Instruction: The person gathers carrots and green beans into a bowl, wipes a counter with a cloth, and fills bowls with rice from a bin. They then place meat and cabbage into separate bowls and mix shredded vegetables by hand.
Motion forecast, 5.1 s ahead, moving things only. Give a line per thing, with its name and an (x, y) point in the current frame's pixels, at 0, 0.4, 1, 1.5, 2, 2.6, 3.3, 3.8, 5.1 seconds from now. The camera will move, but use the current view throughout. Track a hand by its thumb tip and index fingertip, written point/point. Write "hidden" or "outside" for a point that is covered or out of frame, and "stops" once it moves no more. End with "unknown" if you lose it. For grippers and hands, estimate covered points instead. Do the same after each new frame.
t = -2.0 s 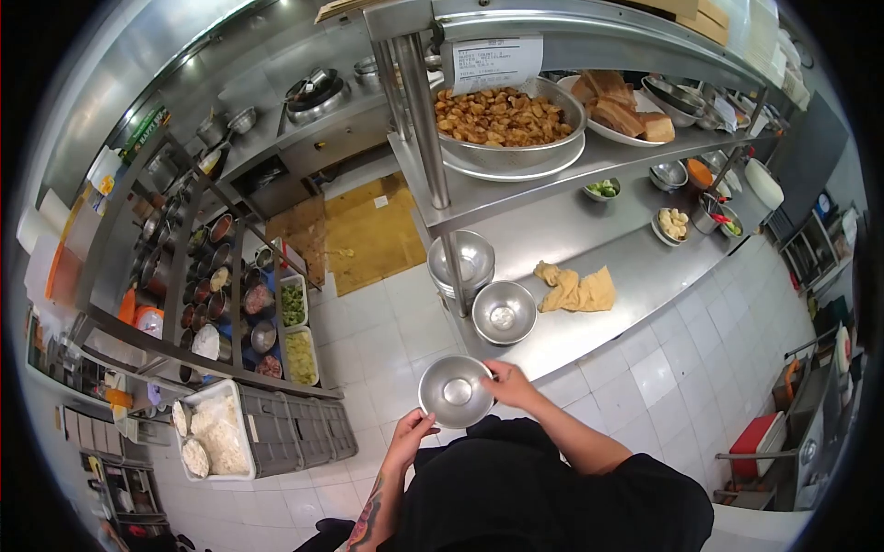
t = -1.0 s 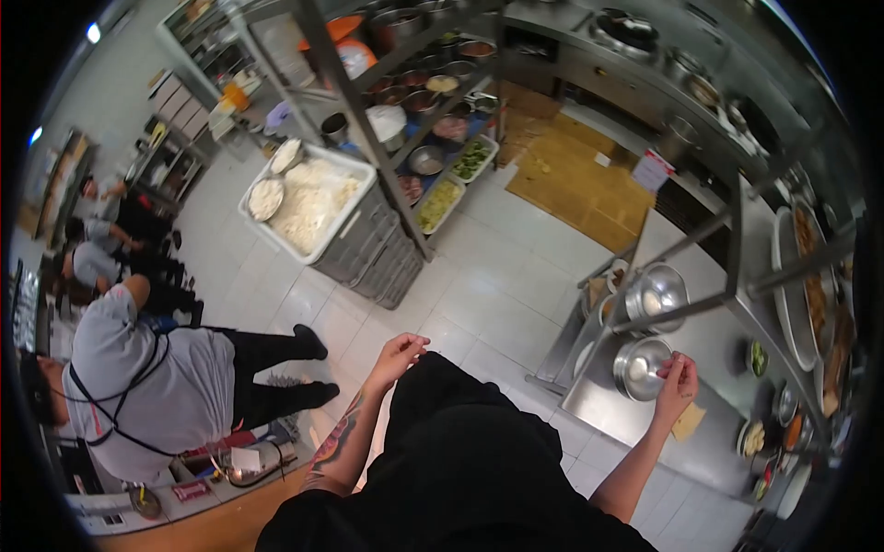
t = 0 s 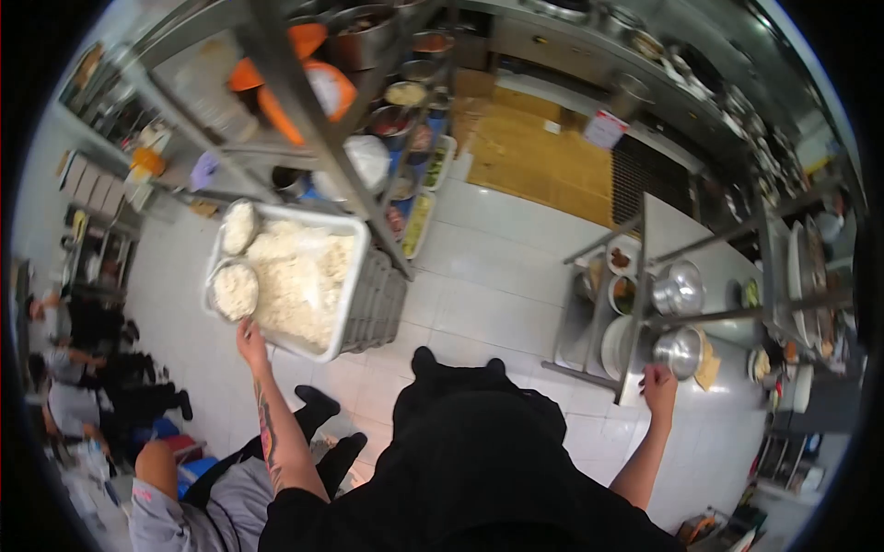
larger steel bowl: (681, 288) (681, 288) (680, 288) (708, 292) (716, 356) (685, 371) (705, 403) (536, 406) (221, 251)
yellow cloth: (707, 363) (707, 363) (707, 363) (707, 363) (707, 363) (687, 354) (665, 380) (708, 385) (708, 385)
clear plastic sheet: (307, 279) (307, 279) (307, 279) (307, 279) (307, 279) (307, 279) (307, 279) (307, 279) (276, 269)
left hand: (253, 321)/(246, 316) (309, 345)/(297, 335) (375, 360)/(369, 348) (556, 337)/(563, 330) (695, 389)/(693, 368) (686, 401)/(677, 372) (680, 418)/(698, 380) (508, 426)/(495, 390) (207, 264)/(213, 268)
right hand: (649, 362)/(646, 372) (712, 300)/(715, 300) (701, 288)/(706, 287) (719, 300)/(722, 296) (714, 370)/(713, 363) (699, 357)/(703, 349) (692, 405)/(698, 397) (628, 411)/(629, 394) (273, 288)/(268, 278)

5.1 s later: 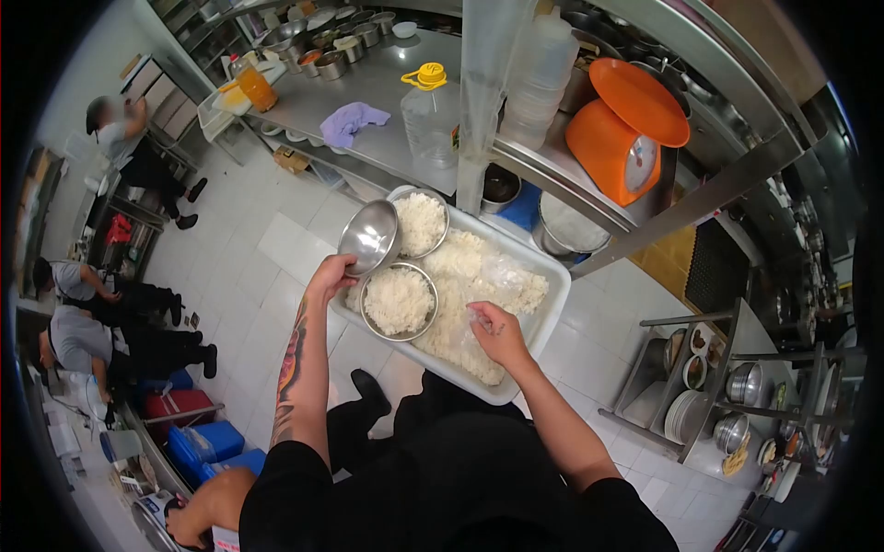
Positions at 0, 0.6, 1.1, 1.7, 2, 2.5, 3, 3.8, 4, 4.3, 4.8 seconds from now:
larger steel bowl: (369, 239) (309, 252) (241, 282) (255, 288) (246, 291) (276, 294) (394, 329) (419, 264) (434, 273) (459, 271) (480, 277)
white rice paddle: hidden (367, 249) (297, 236) (312, 239) (295, 234) (335, 225) (456, 244) (492, 312) (505, 300) (510, 305) (515, 303)
clear plastic sheet: (486, 301) (434, 246) (356, 280) (470, 301) (355, 264) (352, 282) (357, 268) stops
left hand: (354, 253)/(359, 260) (288, 256)/(284, 259) (221, 281)/(221, 283) (250, 290)/(258, 289) (245, 297)/(254, 293) (268, 291)/(277, 284) (382, 308)/(392, 304) (397, 276)/(403, 269) (409, 282)/(411, 272) (437, 288)/(437, 266) (460, 279)/(458, 246)
right hand: (480, 322)/(475, 309) (426, 252)/(434, 238) (354, 274)/(362, 267) (482, 250)/(480, 243) (349, 246)/(341, 243) (365, 273)/(369, 273) (423, 280)/(414, 277) (493, 313)/(484, 319) (506, 302)/(497, 308) (511, 301)/(502, 310) (501, 321)/(502, 325)

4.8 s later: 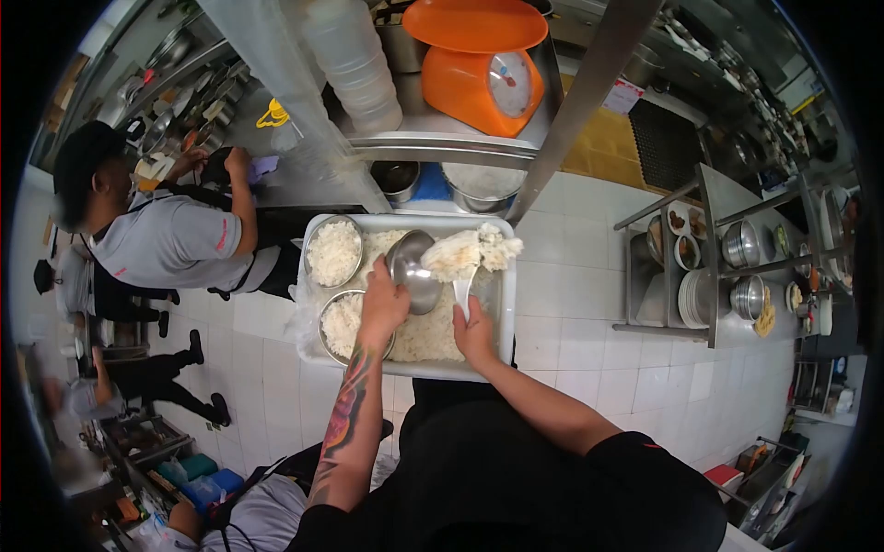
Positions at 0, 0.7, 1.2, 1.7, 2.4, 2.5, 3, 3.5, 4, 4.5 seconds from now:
larger steel bowl: (413, 272) (403, 254) (436, 267) (385, 183) (481, 2) (481, 1) outside (400, 78) (404, 270) (417, 284)
white rice paddle: (464, 277) (472, 280) (442, 280) (494, 313) (509, 319) (505, 321) (497, 333) (572, 225) (423, 292) (417, 290)
left hand: (395, 284)/(379, 253) (384, 274)/(373, 248) (416, 285)/(405, 258) (347, 231)/(372, 206) outside/(426, 10) outside/(423, 10) outside/(415, 20) (354, 128)/(365, 120) (395, 307)/(399, 311) (404, 318)/(403, 324)
right hand: (459, 301)/(462, 304) (465, 286)/(464, 293) (459, 330)/(461, 294) (514, 354)/(505, 322) (530, 358)/(519, 323) (528, 359)/(515, 324) (518, 361)/(504, 329) (582, 323)/(585, 269) (439, 353)/(442, 315) (419, 343)/(430, 311)

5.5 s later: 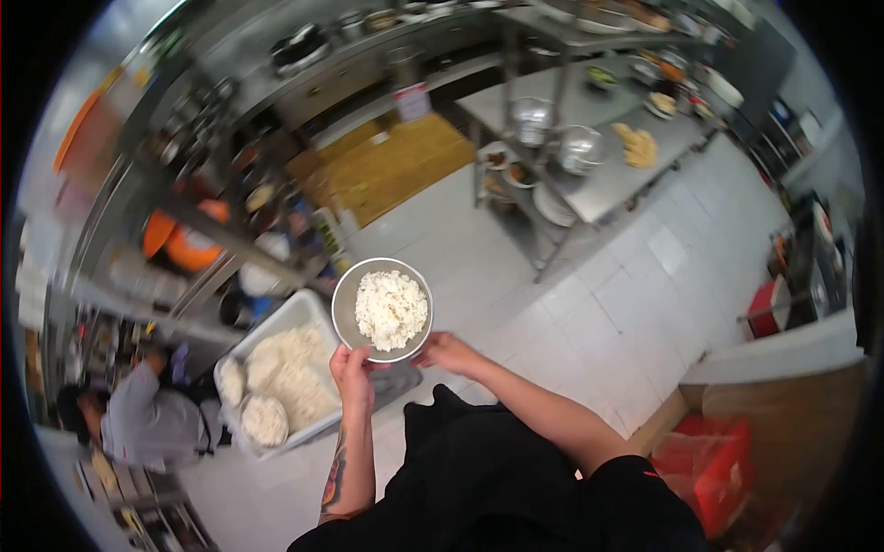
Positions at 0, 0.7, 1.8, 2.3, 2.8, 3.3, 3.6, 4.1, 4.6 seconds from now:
larger steel bowl: (383, 309) (649, 212) (659, 125) stops
left hand: (364, 344)/(368, 334) (636, 214)/(636, 216) (626, 131)/(620, 132) (670, 190)/(670, 192) (690, 202)/(686, 204) (708, 158)/(703, 161) (700, 143)/(696, 144) (698, 158)/(694, 161) (696, 156)/(693, 157)
right hand: (417, 340)/(409, 341) (663, 340)/(655, 345) (723, 262)/(722, 268) (698, 166)/(697, 169) (680, 143)/(675, 143) (695, 130)/(690, 129) (706, 141)/(707, 142) (689, 134)/(684, 129) (688, 135)/(683, 131)

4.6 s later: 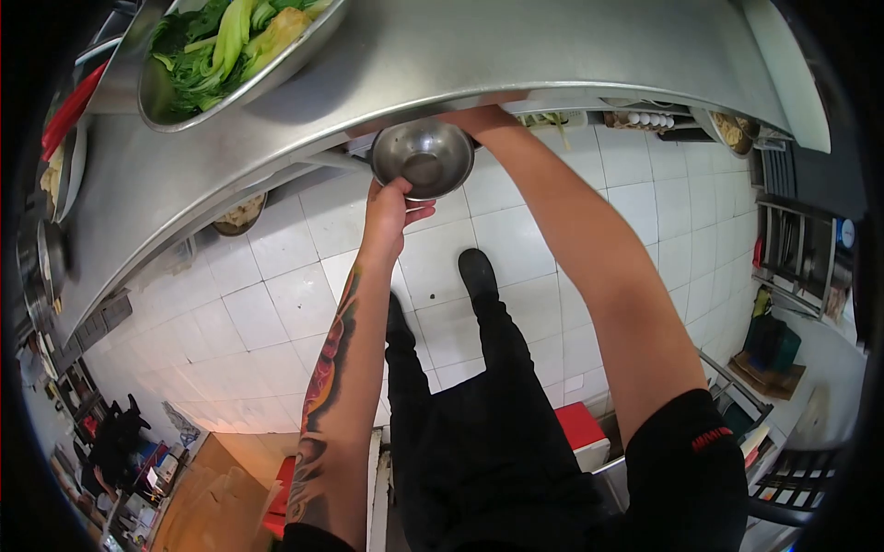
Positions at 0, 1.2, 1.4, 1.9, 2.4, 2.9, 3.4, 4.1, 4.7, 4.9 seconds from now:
small steel bowl: (34, 302) (34, 302) (34, 302) (34, 302) (34, 302) (34, 302) (34, 307) hidden (78, 287) (79, 309)
larger steel bowl: (51, 262) (51, 262) (51, 262) (51, 262) (51, 225) (50, 207) (50, 207) (50, 207) hidden outside
small steel bowl: (421, 156) (421, 175) (428, 215) (163, 376) (65, 280) (61, 257) stops
left hand: (405, 180)/(408, 172) (408, 200)/(405, 174) (410, 252)/(402, 217) (116, 419)/(136, 373) (52, 256)/(56, 246) unknown
right hand: (408, 93)/(408, 69) (416, 118)/(416, 115) (441, 146)/(437, 156) (152, 351)/(144, 297) (63, 281)/(66, 252) (57, 280)/(70, 262) (108, 311)/(120, 297) unknown

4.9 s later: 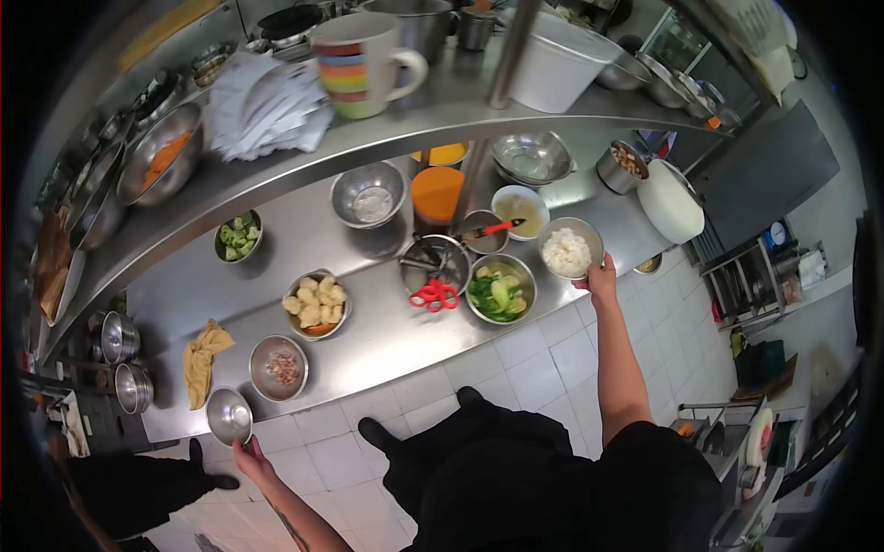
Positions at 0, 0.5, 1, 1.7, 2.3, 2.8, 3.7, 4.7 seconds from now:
small steel bowl: (229, 415) (285, 475) (367, 505) (478, 457) (526, 370) (554, 316) (562, 314) (576, 295)
larger steel bowl: (570, 248) (597, 203) (597, 203) (597, 203) (597, 203) (597, 203) (597, 203) hidden
small steel bowl: (279, 368) (279, 368) (295, 377) (581, 243) (581, 243) (581, 243) (581, 243) hidden
left hand: (235, 435)/(239, 430) (298, 494)/(298, 485) (377, 523)/(377, 519) (485, 473)/(485, 474) (529, 387)/(525, 387) (557, 333)/(556, 338) (566, 330)/(564, 331) (578, 309)/(576, 314)
right hand: (584, 262)/(589, 246) (499, 290)/(489, 289) (320, 378)/(325, 376) (603, 288)/(596, 287) (569, 308)/(568, 305) (550, 260)/(548, 247) (576, 310)/(571, 304) (588, 282)/(586, 273)

